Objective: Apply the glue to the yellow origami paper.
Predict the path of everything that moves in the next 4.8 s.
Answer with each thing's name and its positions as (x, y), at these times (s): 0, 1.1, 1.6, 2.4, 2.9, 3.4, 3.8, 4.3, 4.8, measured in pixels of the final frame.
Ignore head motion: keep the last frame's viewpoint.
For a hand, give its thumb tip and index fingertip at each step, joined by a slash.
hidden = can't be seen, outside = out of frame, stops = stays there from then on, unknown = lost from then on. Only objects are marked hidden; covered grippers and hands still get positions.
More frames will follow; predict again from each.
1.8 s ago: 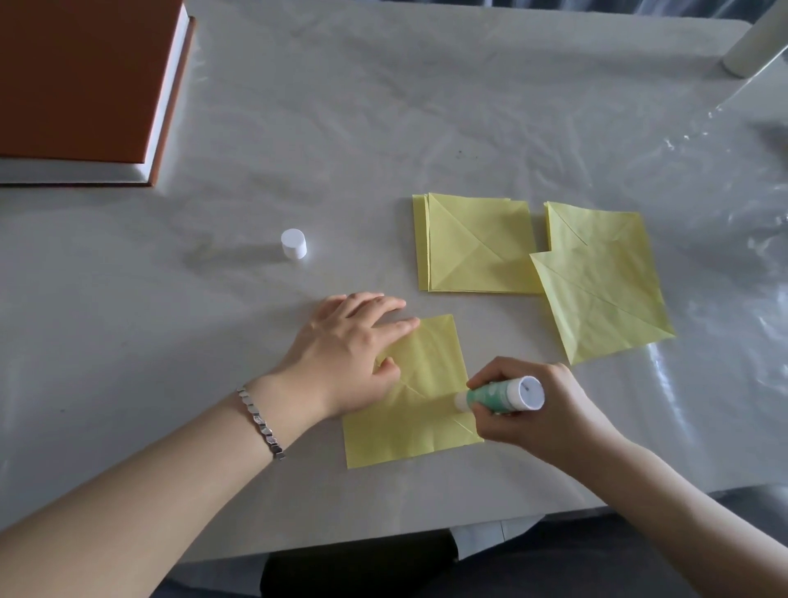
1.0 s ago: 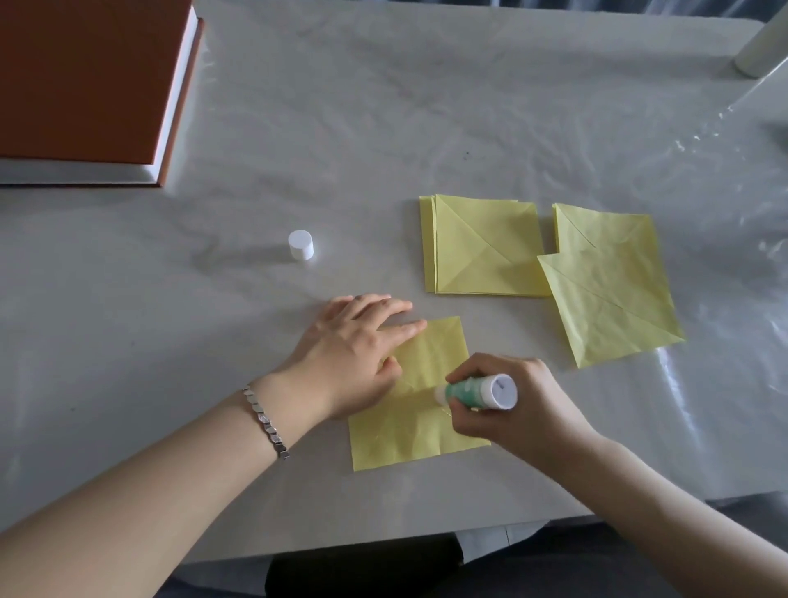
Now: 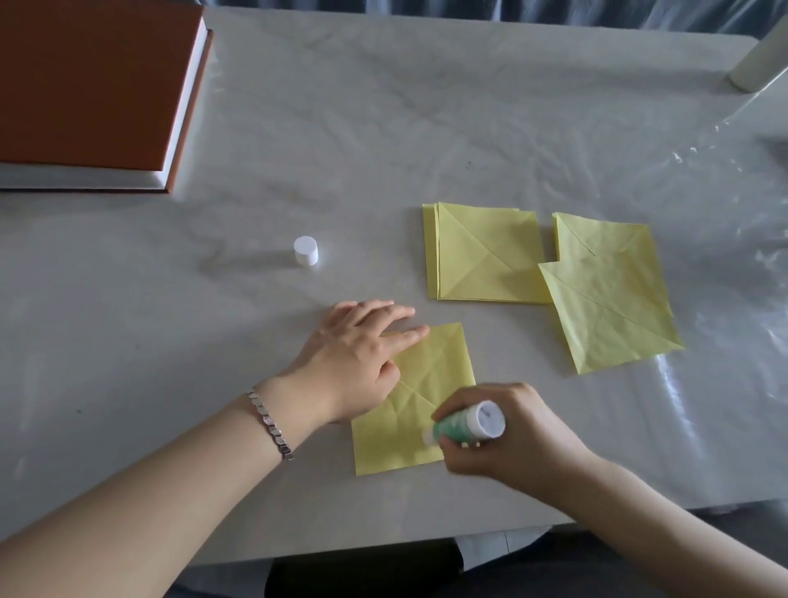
green and white glue stick: (465, 425) (440, 448) (505, 416) (558, 286) (555, 278) (603, 284) (603, 282) (579, 298) (527, 336)
yellow origami paper square: (416, 398) (416, 398) (417, 404) (357, 185) (337, 193) stops
yellow origami paper square: (491, 253) (491, 253) (491, 253) (491, 253) (491, 253) (485, 256) (450, 226) (428, 391) (428, 419)
left hand: (394, 356)/(427, 330) (388, 351)/(412, 339) (420, 340)/(425, 333) (314, 143)/(309, 130) (409, 195)/(398, 182) (458, 237)/(437, 209) (427, 207)/(394, 222) (405, 376)/(400, 292) (377, 443)/(381, 380)
right hand: (439, 445)/(434, 427) (417, 471)/(402, 444) (479, 439)/(470, 427) (523, 285)/(523, 280) (512, 273)/(518, 268) (564, 279)/(570, 270) (562, 279)/(569, 269) (542, 293)/(546, 283) (491, 338)/(494, 322)

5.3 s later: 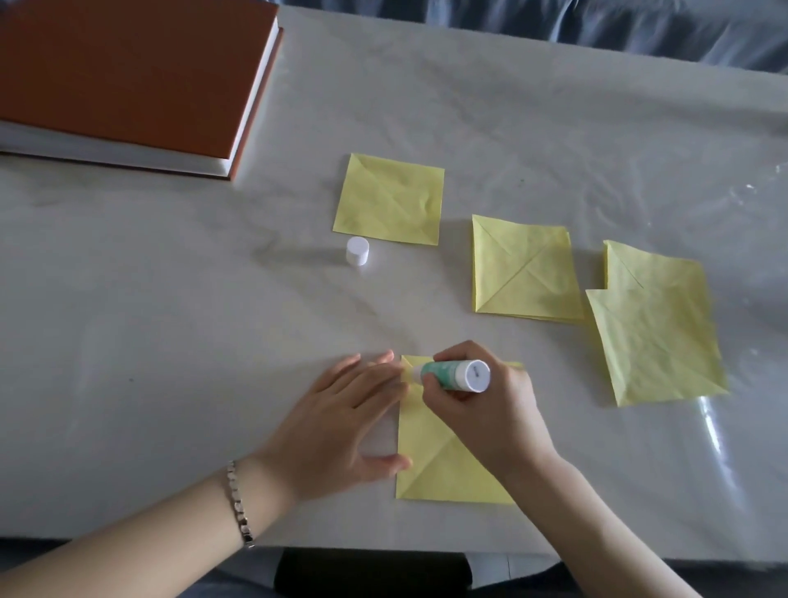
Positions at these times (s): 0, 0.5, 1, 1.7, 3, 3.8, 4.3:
green and white glue stick: (451, 375) (434, 360) (444, 380) (469, 363) (467, 369) (455, 383) (547, 399)
right hand: (424, 376)/(435, 372) (404, 365)/(420, 359) (413, 386)/(429, 381) (438, 365)/(455, 364) (435, 361)/(459, 370) (423, 379)/(448, 386) (505, 392)/(528, 399)

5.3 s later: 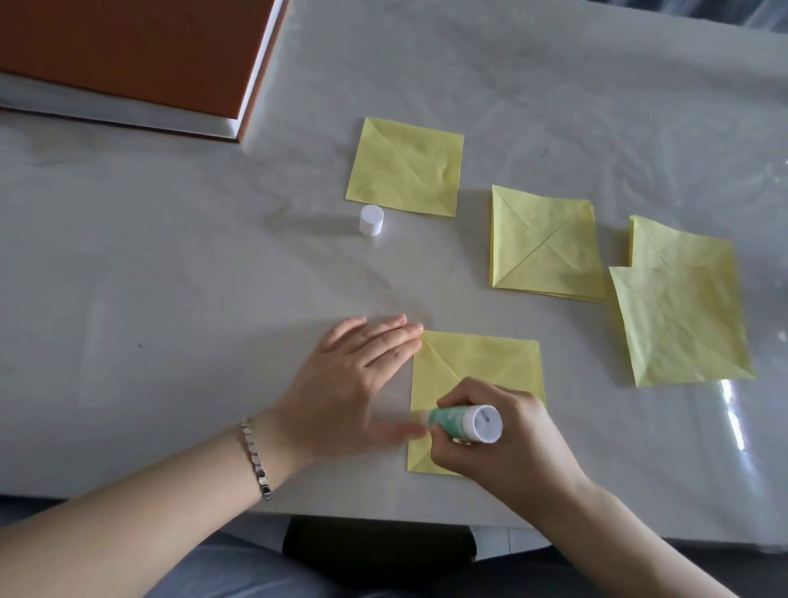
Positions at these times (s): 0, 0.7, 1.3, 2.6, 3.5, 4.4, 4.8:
green and white glue stick: (459, 422) (466, 422) (478, 425) (507, 427) (516, 384) (527, 419) (535, 418)
left hand: (432, 420)/(415, 340) (434, 426)/(416, 342) (432, 428)/(414, 341) (430, 430)/(418, 340) (467, 437)/(451, 339) stops
right hand: (428, 435)/(439, 407) (436, 434)/(447, 419) (448, 438)/(456, 423) (483, 441)/(483, 421) (482, 397)/(493, 381) (501, 436)/(500, 409) (504, 436)/(511, 419)

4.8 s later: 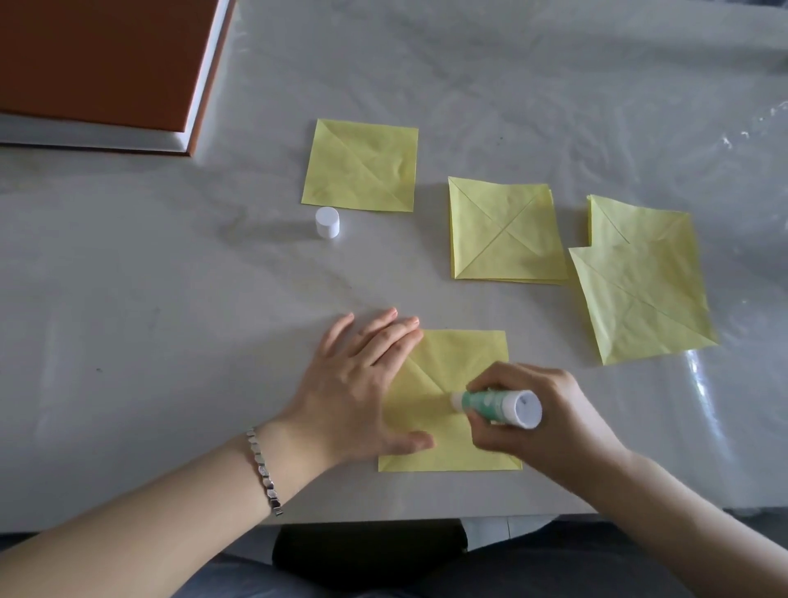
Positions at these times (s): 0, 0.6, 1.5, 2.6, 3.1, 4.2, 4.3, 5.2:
green and white glue stick: (497, 406) (509, 427) (529, 365) (597, 372) (591, 373) (497, 357) (470, 353) (448, 355)
yellow origami paper square: (446, 397) (446, 397) (446, 397) (438, 414) (440, 415) (450, 404) stops
left hand: (438, 434)/(415, 333) (440, 435)/(415, 330) (436, 437)/(417, 334) (430, 319)/(441, 308) (429, 324)/(431, 328) (401, 464)/(390, 369) (404, 466)/(395, 368) (416, 431)/(402, 336)
right hand: (467, 426)/(475, 408) (485, 444)/(484, 427) (498, 383)/(507, 368) (554, 376)/(559, 364) (548, 376)/(554, 364) (462, 353)/(477, 351) (435, 349)/(452, 349) (417, 352)/(434, 349)

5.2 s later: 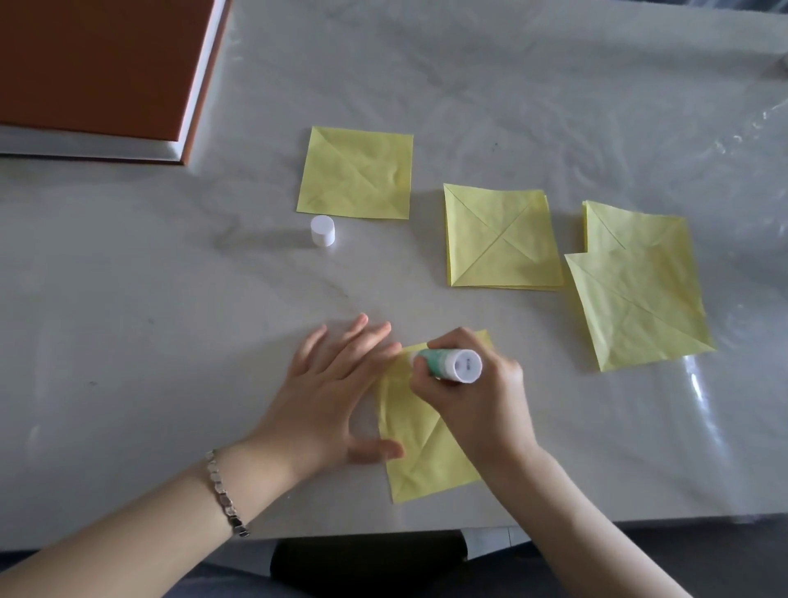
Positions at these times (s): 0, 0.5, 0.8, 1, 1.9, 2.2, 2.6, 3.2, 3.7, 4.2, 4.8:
green and white glue stick: (445, 364) (544, 359) (483, 386) (520, 373) (512, 400) (511, 402) (498, 418) (522, 444) (547, 449) (576, 471) (615, 443)
left hand: (413, 441)/(398, 344) (410, 445)/(397, 347) (409, 446)/(396, 344) (409, 446)/(398, 346) (413, 440)/(395, 347) (410, 445)/(394, 348) (413, 441)/(396, 347) (417, 439)/(397, 346) (411, 443)/(395, 346) (410, 448)/(396, 352) (423, 441)/(412, 333)
right hand: (413, 361)/(430, 358) (494, 349)/(512, 349) (448, 386)/(464, 373) (479, 371)/(495, 372) (470, 399)/(482, 396) (474, 402)/(485, 399) (459, 421)/(471, 412) (486, 445)/(494, 430) (507, 450)/(513, 436) (534, 470)/(541, 446) (569, 443)/(573, 416)

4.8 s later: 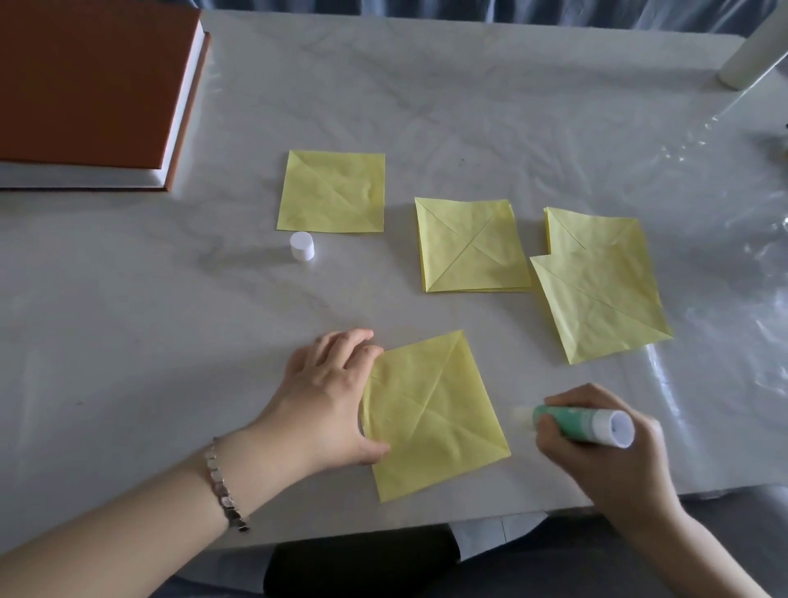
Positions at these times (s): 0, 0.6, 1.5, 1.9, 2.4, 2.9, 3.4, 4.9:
green and white glue stick: (579, 424) (555, 310) (498, 252) (546, 269) (573, 284) (598, 307) (538, 342) (405, 386)
yellow origami paper square: (431, 412) (438, 409) (223, 271) stops
yellow origami paper square: (470, 244) (470, 244) (470, 244) (470, 244) (477, 249) (443, 370) (430, 406) (422, 407)
left hand: (405, 439)/(391, 337) (396, 345)/(400, 329) (183, 259)/(157, 240) (412, 234)/(382, 220) (437, 251)/(417, 224) (407, 366)/(412, 286) (395, 395)/(382, 353) (383, 438)/(365, 375)
right hand: (537, 427)/(541, 403) (513, 311)/(524, 307) (461, 254)/(471, 252) (499, 269)/(512, 265) (524, 280)/(541, 280) (555, 304)/(564, 301) (500, 344)/(509, 337) (376, 394)/(390, 386)

